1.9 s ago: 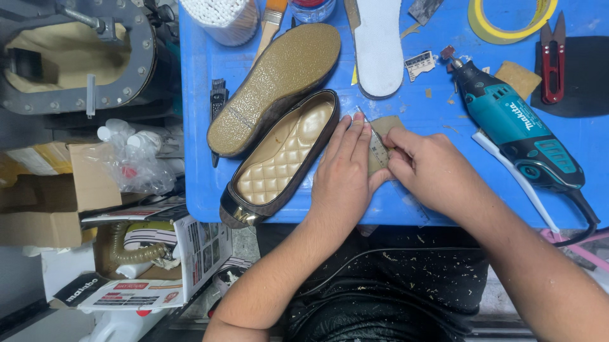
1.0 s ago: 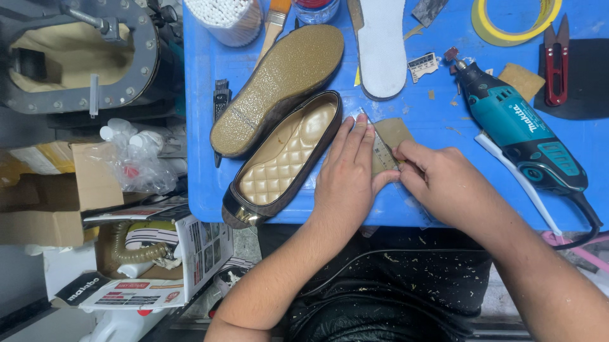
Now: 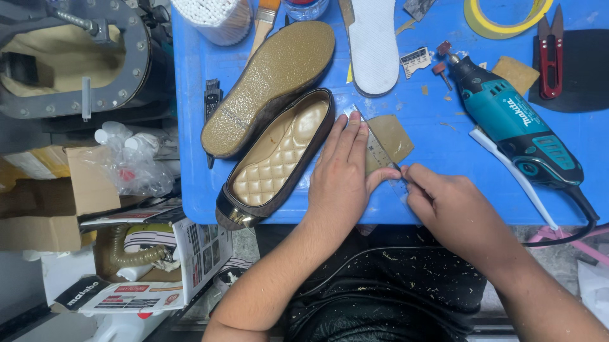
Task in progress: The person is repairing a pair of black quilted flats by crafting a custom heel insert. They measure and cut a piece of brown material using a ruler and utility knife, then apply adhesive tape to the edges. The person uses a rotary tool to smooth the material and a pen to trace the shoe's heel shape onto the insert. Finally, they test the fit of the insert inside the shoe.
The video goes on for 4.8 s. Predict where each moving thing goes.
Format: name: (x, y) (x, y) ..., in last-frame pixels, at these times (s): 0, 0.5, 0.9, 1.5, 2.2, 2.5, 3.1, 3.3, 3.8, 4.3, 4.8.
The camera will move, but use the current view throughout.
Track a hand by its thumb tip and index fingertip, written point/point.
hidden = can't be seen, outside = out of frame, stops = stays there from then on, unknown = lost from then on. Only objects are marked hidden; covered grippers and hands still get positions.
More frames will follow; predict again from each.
brown rubber heel piece: (385, 142) (379, 147) (382, 141) (400, 138) (406, 115) (397, 123) (390, 120) (388, 122) (392, 132) (395, 134) (401, 131)
metal ruler: (376, 148) (344, 120) (340, 154) (334, 218) stops
small yellow-handled blade: (398, 168) (421, 179) (433, 121) (464, 99) (472, 125) (465, 121) (451, 115) (447, 113) (411, 132) (417, 132) (419, 130)
left hand: (399, 176)/(360, 124) (360, 180)/(353, 132) (383, 174)/(372, 116) (403, 160)/(398, 130) (407, 134)/(370, 107) (397, 139)/(390, 111) (393, 131)/(394, 112) (393, 131)/(392, 109) (403, 147)/(407, 124) (405, 148)/(407, 124) (408, 149)/(412, 121)
right hand: (407, 191)/(404, 181) (428, 191)/(420, 176) (403, 140)/(416, 130) (433, 118)/(455, 119) (400, 149)/(461, 126) (402, 142)/(461, 131) (394, 140)/(447, 132) (418, 130)/(442, 120) (417, 135)/(427, 126) (423, 135)/(432, 126) (424, 139)/(430, 128)

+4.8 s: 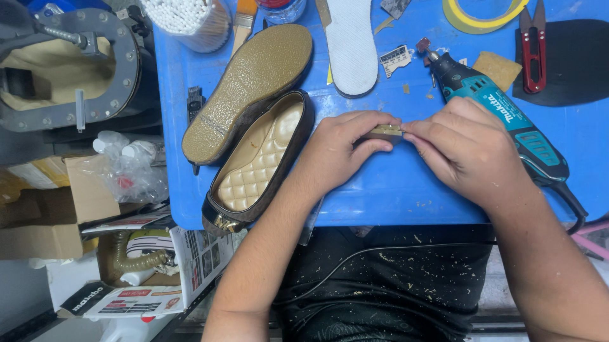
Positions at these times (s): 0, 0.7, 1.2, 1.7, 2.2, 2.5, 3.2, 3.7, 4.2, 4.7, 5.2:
brown rubber heel piece: (384, 132) (385, 133) (386, 133) (386, 133) (386, 130) (388, 133) (386, 130) (384, 129) (390, 133) (365, 134) (366, 142)
small yellow-handled blade: (401, 130) (404, 140) (404, 144) (403, 146) hidden hidden hidden (406, 142) (426, 134) (448, 126) (430, 149)
left hand: (392, 150)/(395, 121) (392, 150)/(397, 122) (393, 150)/(397, 122) (392, 149)/(396, 120) (392, 142)/(389, 118) (392, 143)/(392, 119) (394, 145)/(395, 116) (389, 141)/(390, 115) (396, 146)/(402, 116) (375, 143)/(351, 122) (383, 155)/(365, 133)
right hand: (406, 139)/(410, 128) (411, 150)/(413, 143) (409, 155)/(414, 150) (408, 155)/(416, 154) (413, 158)/(418, 156) (414, 161)/(419, 158) (414, 155)/(414, 149) (412, 152)/(415, 143) (412, 159)/(408, 149) (447, 134)/(445, 127) (404, 161)/(406, 147)

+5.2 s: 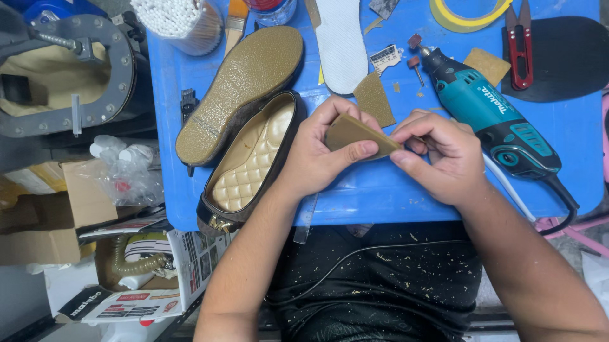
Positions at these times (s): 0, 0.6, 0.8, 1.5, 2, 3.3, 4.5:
small yellow-handled blade: (422, 141) (419, 141) (417, 149) (399, 163) (397, 163) (393, 160) (389, 155)
left hand: (375, 148)/(357, 126) (379, 157)/(371, 129) (374, 154)/(364, 124) (377, 164)/(363, 139) (378, 165)/(364, 139) (380, 167)/(364, 139) (384, 173)/(366, 148)
right hand: (397, 153)/(398, 140) (405, 147)/(399, 148) (416, 155)/(417, 139) (398, 166)/(408, 156) (397, 164)/(403, 159) (398, 157)/(401, 154) (397, 155)/(397, 152)

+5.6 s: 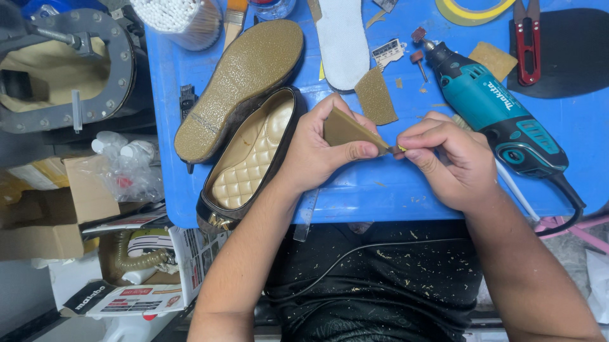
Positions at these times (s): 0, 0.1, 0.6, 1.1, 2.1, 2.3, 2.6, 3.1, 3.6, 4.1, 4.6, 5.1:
small yellow-handled blade: (400, 149) (399, 150) (398, 149) (395, 153) (395, 157) (395, 157) (396, 153) (396, 152) (393, 154) (393, 155) (387, 141) (388, 140)
right hand: (405, 150)/(409, 144) (405, 151)/(407, 145) (402, 149)/(407, 143) (400, 153)/(405, 145) (400, 152)/(403, 152) (399, 152)/(402, 152) (401, 150)/(403, 147) (402, 148)/(403, 146) (401, 149)/(402, 149) (401, 150)/(402, 149) (400, 143)/(399, 140) (397, 141)/(396, 140)

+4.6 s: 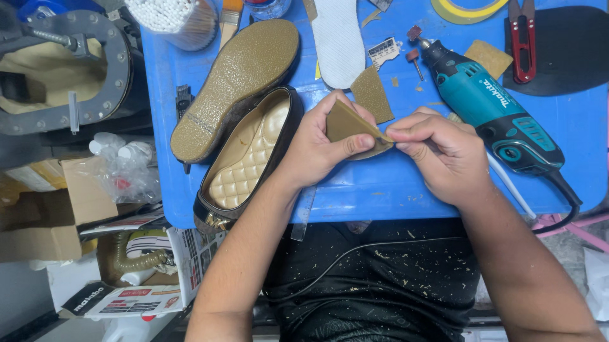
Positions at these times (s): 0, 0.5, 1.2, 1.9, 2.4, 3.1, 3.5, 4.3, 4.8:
small yellow-handled blade: (386, 139) (387, 139) (384, 139) (383, 140) (381, 136) (403, 119) (411, 138) (423, 131) (393, 143)
left hand: (374, 142)/(358, 123) (377, 144)/(362, 126) (374, 144)/(363, 125) (382, 151)/(369, 132) (383, 154)/(370, 132) (383, 154)/(370, 131) (382, 148)/(362, 130) (378, 138)/(350, 127) (373, 133)/(348, 131)
right hand: (399, 141)/(398, 138) (396, 140)/(395, 138) (395, 139)/(394, 137) (395, 140)/(393, 138) (394, 137)/(393, 137) (412, 127)/(415, 116) (394, 146)/(394, 135) (418, 131)/(429, 119) (402, 136)/(406, 125)

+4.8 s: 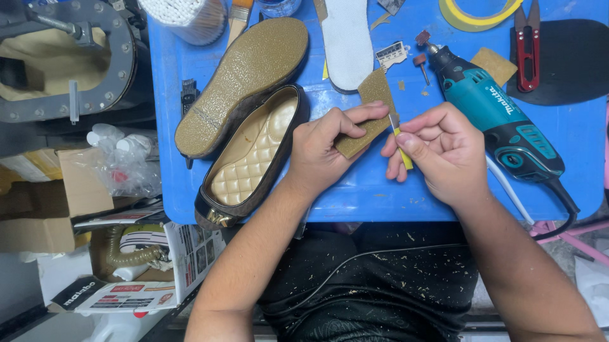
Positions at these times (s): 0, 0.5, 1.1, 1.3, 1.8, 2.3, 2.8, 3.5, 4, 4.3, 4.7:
brown rubber heel piece: (362, 137) (363, 137) (364, 138) (366, 139) (369, 130) (365, 80) (379, 64) (394, 51) (389, 53) (380, 56) (367, 55)
dark flat shoe with quilted gold insole: (252, 156) (252, 156) (252, 156) (252, 156) (252, 156) (257, 152) (294, 144) (340, 136) (340, 139) (348, 143) (348, 145)
left hand: (379, 135)/(355, 133) (382, 136)/(357, 134) (382, 137)/(356, 133) (383, 136)/(357, 134) (374, 140)/(359, 126) (297, 155)/(263, 133) (271, 115)/(282, 123) (347, 82)/(355, 89) (344, 84)/(348, 93) (346, 81)/(353, 87) (349, 73)/(371, 76)
right hand: (407, 139)/(411, 128) (404, 144)/(410, 135) (407, 141)/(413, 133) (400, 150)/(405, 140) (402, 131)/(399, 111) (381, 88)/(376, 40) (395, 63)/(392, 16) (401, 61)/(428, 1) (393, 65)/(418, 13) (387, 72)/(408, 13) (383, 73)/(399, 18)

